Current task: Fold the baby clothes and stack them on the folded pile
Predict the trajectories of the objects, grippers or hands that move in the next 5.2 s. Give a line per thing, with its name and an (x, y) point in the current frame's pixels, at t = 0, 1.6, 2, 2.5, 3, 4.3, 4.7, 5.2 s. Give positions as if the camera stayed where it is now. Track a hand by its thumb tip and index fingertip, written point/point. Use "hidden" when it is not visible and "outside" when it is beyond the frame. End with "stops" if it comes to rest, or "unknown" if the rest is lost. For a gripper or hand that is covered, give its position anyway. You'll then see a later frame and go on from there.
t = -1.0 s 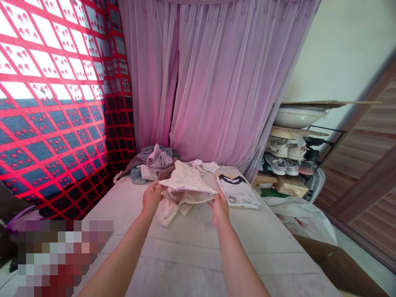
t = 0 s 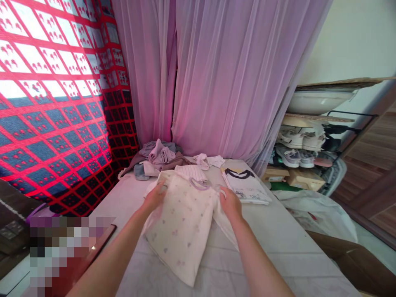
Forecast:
right hand: (223, 193)/(220, 188) (230, 213)/(230, 207) (230, 213)/(230, 207) (235, 211)/(233, 206) (204, 220)/(202, 209) (190, 269)/(185, 265) (182, 272)/(185, 279) (196, 253)/(191, 255)

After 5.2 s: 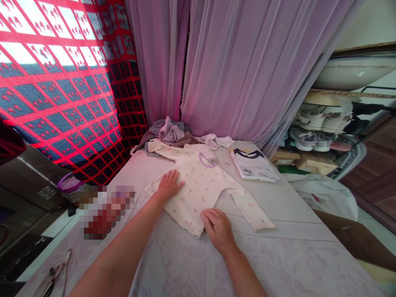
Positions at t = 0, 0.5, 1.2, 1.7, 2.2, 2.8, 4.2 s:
left hand: (184, 182)/(181, 173) (181, 191)/(182, 184) (181, 212)/(182, 202) (179, 212)/(181, 210) (177, 215)/(177, 215) (190, 224)/(190, 223) (190, 225)/(194, 225)
right hand: (204, 214)/(200, 216) (205, 222)/(199, 219) (204, 212)/(205, 221) (205, 215)/(202, 208) (198, 224)/(195, 221) (198, 220)/(196, 209) (278, 206)/(285, 210)

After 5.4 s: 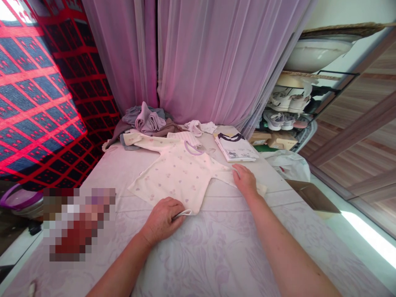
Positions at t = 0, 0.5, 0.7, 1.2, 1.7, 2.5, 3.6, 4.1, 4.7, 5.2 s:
cream patterned long-sleeve baby shirt: (175, 173) (175, 173) (174, 173) (175, 174) (174, 174) (175, 175) (168, 173) (183, 178) (186, 180) (187, 172)
right hand: (233, 172)/(230, 167) (244, 192)/(241, 184) (258, 199)/(253, 193) (251, 194)/(250, 199) (224, 183)/(223, 174) (257, 185)/(258, 188) (195, 154)/(198, 154) unknown

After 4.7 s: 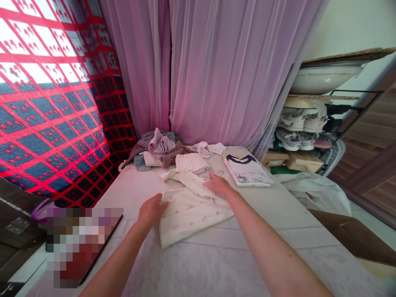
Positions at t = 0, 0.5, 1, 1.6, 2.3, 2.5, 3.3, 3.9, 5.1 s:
cream patterned long-sleeve baby shirt: (193, 205) (195, 196) (195, 199) (195, 202) stops
left hand: (167, 202)/(163, 198) (165, 182)/(160, 177) (160, 206)/(155, 192) (155, 213)/(153, 207) (154, 219)/(153, 208) (154, 218)/(151, 206) (156, 219)/(155, 218) (158, 209)/(155, 206) (160, 221)/(157, 221)
right hand: (207, 183)/(209, 177) (225, 178)/(226, 174) (231, 198)/(233, 193) (242, 214)/(239, 209) (240, 215)/(239, 206) (239, 214)/(239, 206) (238, 217)/(239, 215) (239, 215)/(239, 210) (238, 215)/(239, 207)

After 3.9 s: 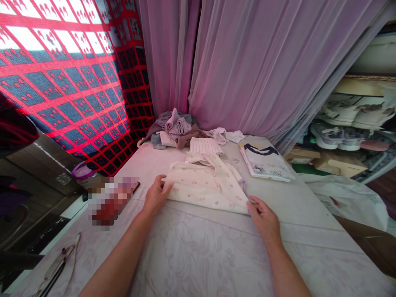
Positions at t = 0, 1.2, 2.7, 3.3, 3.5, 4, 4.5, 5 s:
cream patterned long-sleeve baby shirt: (204, 186) (205, 185) (206, 191) (208, 201) (207, 198) (207, 188) (202, 187) (202, 186)
left hand: (170, 183)/(167, 180) (171, 192)/(168, 192) (165, 216)/(167, 213) (155, 227)/(162, 222) (157, 220)/(163, 218) (168, 191)/(167, 192) (168, 193)/(164, 180) (166, 192)/(163, 182)
right hand: (248, 202)/(248, 197) (247, 201)/(248, 195) (258, 185)/(245, 179) (274, 227)/(261, 205) (274, 222)/(265, 201) (238, 168)/(234, 164) (244, 196)/(247, 189) (255, 199)/(255, 193)

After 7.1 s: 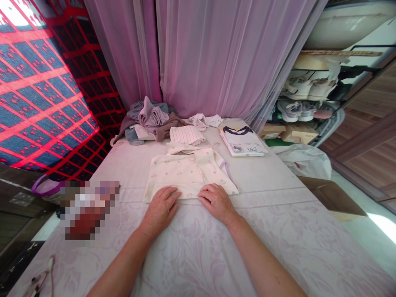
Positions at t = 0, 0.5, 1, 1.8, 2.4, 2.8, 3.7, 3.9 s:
left hand: (177, 203)/(181, 195) (170, 198)/(173, 190) (157, 193)/(153, 188) (156, 191)/(151, 188) (156, 200)/(151, 201) (155, 196)/(155, 183) (181, 191)/(180, 193) (181, 188)/(180, 191)
right hand: (199, 196)/(199, 199) (209, 188)/(206, 185) (225, 182)/(227, 182) (231, 184)/(231, 184) (235, 188)/(234, 190) (234, 189)/(235, 191) (232, 186)/(231, 188) (232, 184)/(231, 186)

